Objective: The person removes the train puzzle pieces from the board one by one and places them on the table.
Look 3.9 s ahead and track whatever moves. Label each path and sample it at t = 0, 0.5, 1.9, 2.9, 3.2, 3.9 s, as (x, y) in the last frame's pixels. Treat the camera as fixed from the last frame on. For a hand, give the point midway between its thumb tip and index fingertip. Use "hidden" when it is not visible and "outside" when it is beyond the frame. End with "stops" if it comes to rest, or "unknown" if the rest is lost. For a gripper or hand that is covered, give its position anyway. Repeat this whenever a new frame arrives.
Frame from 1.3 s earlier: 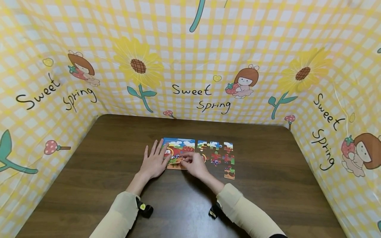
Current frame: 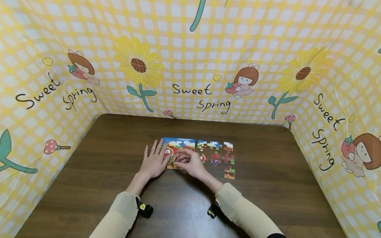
orange puzzle piece with green cactus edge: (174, 163) (174, 162) (200, 165) (217, 172) stops
right hand: (170, 156) (169, 156) (196, 161) (212, 169) (213, 170) (213, 172)

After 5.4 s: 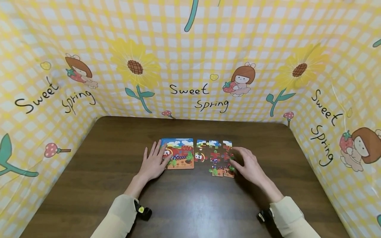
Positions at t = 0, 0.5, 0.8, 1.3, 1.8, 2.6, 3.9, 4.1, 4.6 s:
right hand: (224, 154) (206, 152) (189, 155) (175, 154) (167, 160) (165, 161) (162, 157) stops

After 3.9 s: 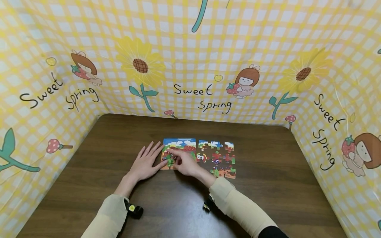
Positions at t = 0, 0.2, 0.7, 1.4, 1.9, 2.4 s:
corner puzzle piece with green cactus: (168, 163) (168, 164) (168, 163) (177, 159) (198, 162) (202, 169)
right hand: (164, 156) (164, 157) (163, 157) (173, 154) (192, 159) (196, 167)

